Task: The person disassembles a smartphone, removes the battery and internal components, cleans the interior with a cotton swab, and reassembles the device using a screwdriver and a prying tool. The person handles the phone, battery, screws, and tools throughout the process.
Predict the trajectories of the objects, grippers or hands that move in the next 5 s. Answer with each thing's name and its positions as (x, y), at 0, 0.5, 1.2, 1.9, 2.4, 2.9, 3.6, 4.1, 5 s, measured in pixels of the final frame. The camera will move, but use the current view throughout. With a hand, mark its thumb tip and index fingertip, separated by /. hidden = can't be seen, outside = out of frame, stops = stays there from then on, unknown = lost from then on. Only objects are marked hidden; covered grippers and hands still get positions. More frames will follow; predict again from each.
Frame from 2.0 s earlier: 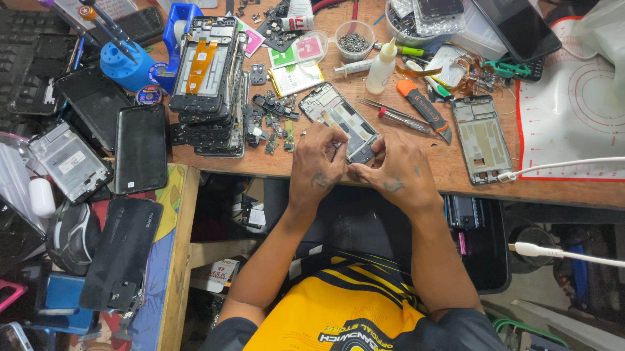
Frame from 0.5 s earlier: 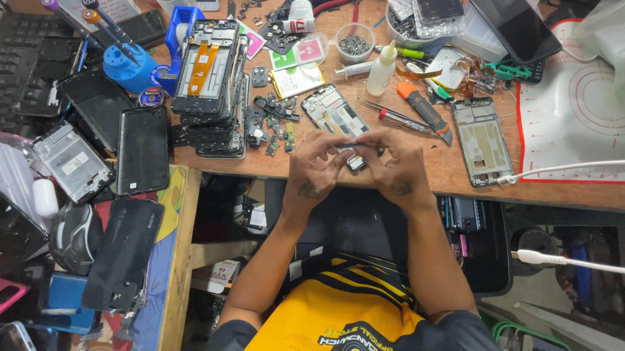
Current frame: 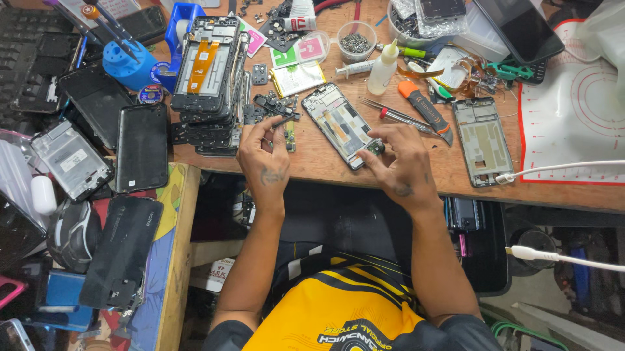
smartphone screen and frame assembly: (343, 126) (343, 124) (340, 115) (351, 118) (353, 127) (365, 132) (365, 134) (361, 134) (358, 123)
small green circuit board: (375, 147) (368, 153) (360, 152) (361, 164) (391, 144) (380, 140) (295, 133) (280, 136) (280, 136)
left hand: (281, 126)/(279, 117) (301, 138)/(298, 121) (341, 141)/(319, 105) (343, 144)/(330, 104) (347, 146)/(338, 113) (368, 159)/(358, 130) (292, 128)/(290, 125) (325, 146)/(328, 129) (338, 134)/(330, 114)
right hand: (361, 153)/(371, 132) (346, 171)/(378, 122) (356, 167)/(377, 134) (355, 175)/(363, 158) (390, 134)/(394, 123) (390, 136)/(394, 124) (384, 133)/(386, 125) (382, 142)/(389, 123) (386, 138)/(391, 124)

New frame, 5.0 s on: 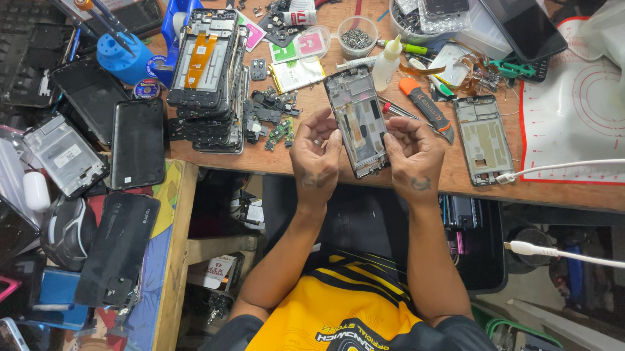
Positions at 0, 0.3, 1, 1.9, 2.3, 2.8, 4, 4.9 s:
left hand: (338, 132)/(329, 111) (334, 123)/(337, 103) (328, 122)/(361, 115) (336, 123)/(366, 124) (339, 124)/(373, 129) (338, 119)/(366, 116) (340, 118)/(366, 121) (341, 118)/(367, 123)
right hand: (386, 136)/(391, 121) (384, 137)/(389, 124) (377, 135)/(382, 123) (363, 123)/(371, 123) (381, 121)/(389, 123) (376, 149)/(363, 131) (366, 160)/(353, 148) (357, 141)/(356, 140)

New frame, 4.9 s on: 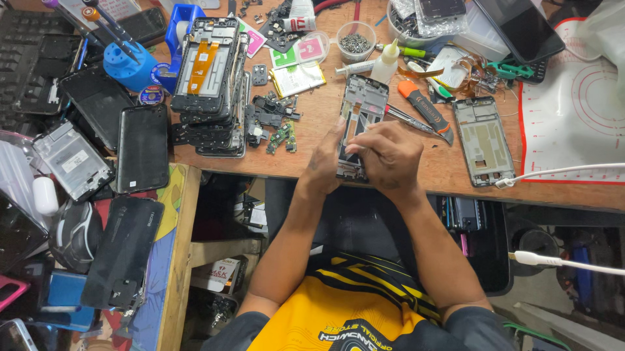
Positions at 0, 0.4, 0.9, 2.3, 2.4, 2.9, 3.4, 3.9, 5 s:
translucent adhesive film: (353, 144) (355, 141) (351, 151) (360, 138) (357, 137) (365, 129) (356, 145) (354, 147) (366, 127)
left hand: (338, 120)/(364, 125) (342, 128)/(357, 124) (341, 122)/(366, 129) (346, 128)/(371, 129) (345, 127)/(370, 128) (344, 127)/(369, 128) (341, 127)/(366, 124) (336, 126)/(361, 124) (347, 134)/(369, 137)
right hand: (353, 142)/(352, 141) (359, 131)/(362, 132) (356, 147)/(360, 129) (367, 126)/(367, 126) (370, 124)/(369, 125) (376, 114)/(377, 116) (369, 134)/(358, 120) (348, 156)/(348, 132) (379, 112)/(383, 119)

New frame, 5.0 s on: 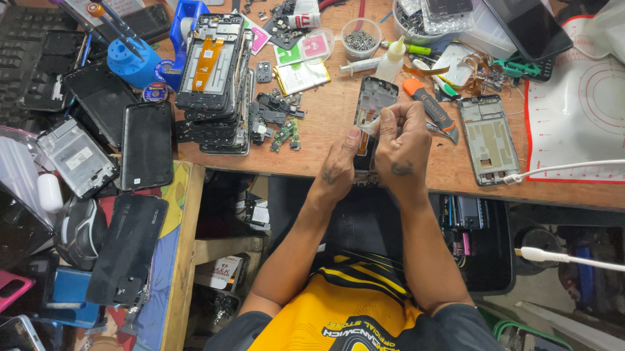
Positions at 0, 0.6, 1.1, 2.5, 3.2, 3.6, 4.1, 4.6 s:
smartphone screen and frame assembly: (371, 130) (365, 127) (361, 126) (368, 126) (363, 126) (357, 125) (349, 118) (347, 130)
translucent adhesive film: (370, 125) (361, 127) (371, 137) (383, 115) (420, 115) (409, 114) (407, 154) (483, 293)
left hand: (351, 131)/(372, 135) (342, 126)/(369, 124) (342, 125)/(371, 127) (354, 128)/(375, 144) (348, 126)/(374, 139) (335, 130)/(368, 123) (367, 141)/(328, 103) (347, 140)/(326, 110)
right hand: (384, 109)/(388, 117) (368, 131)/(375, 111) (355, 163)/(372, 121) (387, 115)/(375, 121) (420, 109)/(405, 112) (401, 118)/(417, 104) (387, 154)/(408, 153) (472, 268)/(491, 264)

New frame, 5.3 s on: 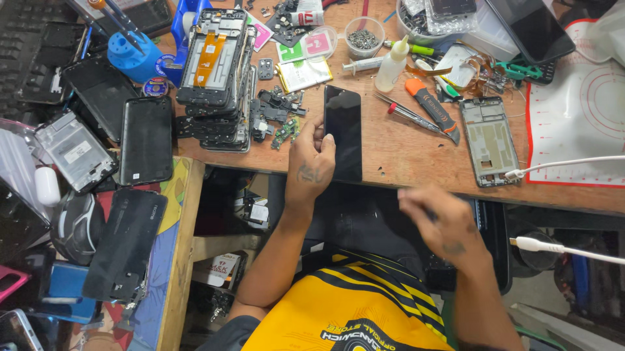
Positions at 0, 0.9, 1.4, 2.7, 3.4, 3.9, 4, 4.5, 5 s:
orange and black prying tool: (431, 105) (417, 84) (417, 86) (423, 94) (420, 97) (402, 96) (412, 99) (414, 102) (444, 107)
left hand: (330, 134)/(329, 115) (367, 134)/(328, 91) (362, 161)/(359, 103) (373, 151)/(362, 104) (371, 150)/(362, 107) (371, 150)/(364, 107) (372, 150)/(363, 107) (373, 150)/(360, 107) (377, 150)/(363, 96)
right hand: (407, 209)/(408, 197) (423, 105)/(437, 104) (410, 102)/(456, 76) (412, 114)/(484, 79) (406, 113)/(474, 78) (393, 113)/(432, 87) (397, 113)/(416, 98) (389, 118)/(406, 113) (402, 121)/(427, 115)

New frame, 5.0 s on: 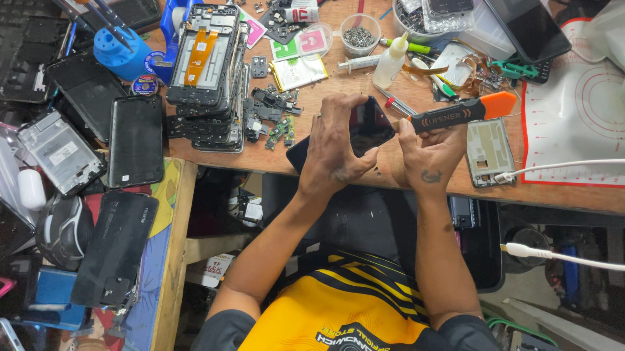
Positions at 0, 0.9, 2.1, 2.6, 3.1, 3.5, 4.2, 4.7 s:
smartphone screen and frame assembly: (347, 136) (347, 138) (348, 137) (343, 130) (333, 117) (344, 128) (354, 143) (349, 148)
orange and black prying tool: (455, 114) (443, 136) (462, 111) (446, 130) (446, 146) (441, 131) (451, 114) (442, 121)
left hand: (377, 151)/(363, 95) (375, 149)/(362, 92) (376, 149)/(360, 91) (337, 93)/(329, 86) (308, 84)/(306, 73) (316, 94)/(325, 83) (350, 113)/(352, 108) (353, 119)/(350, 112)
right hand: (403, 121)/(429, 115) (397, 128)/(418, 120) (403, 119)/(409, 123) (393, 129)/(394, 132) (391, 141)/(408, 137) (382, 129)/(402, 121) (388, 112)/(406, 99) (381, 119)/(389, 107)

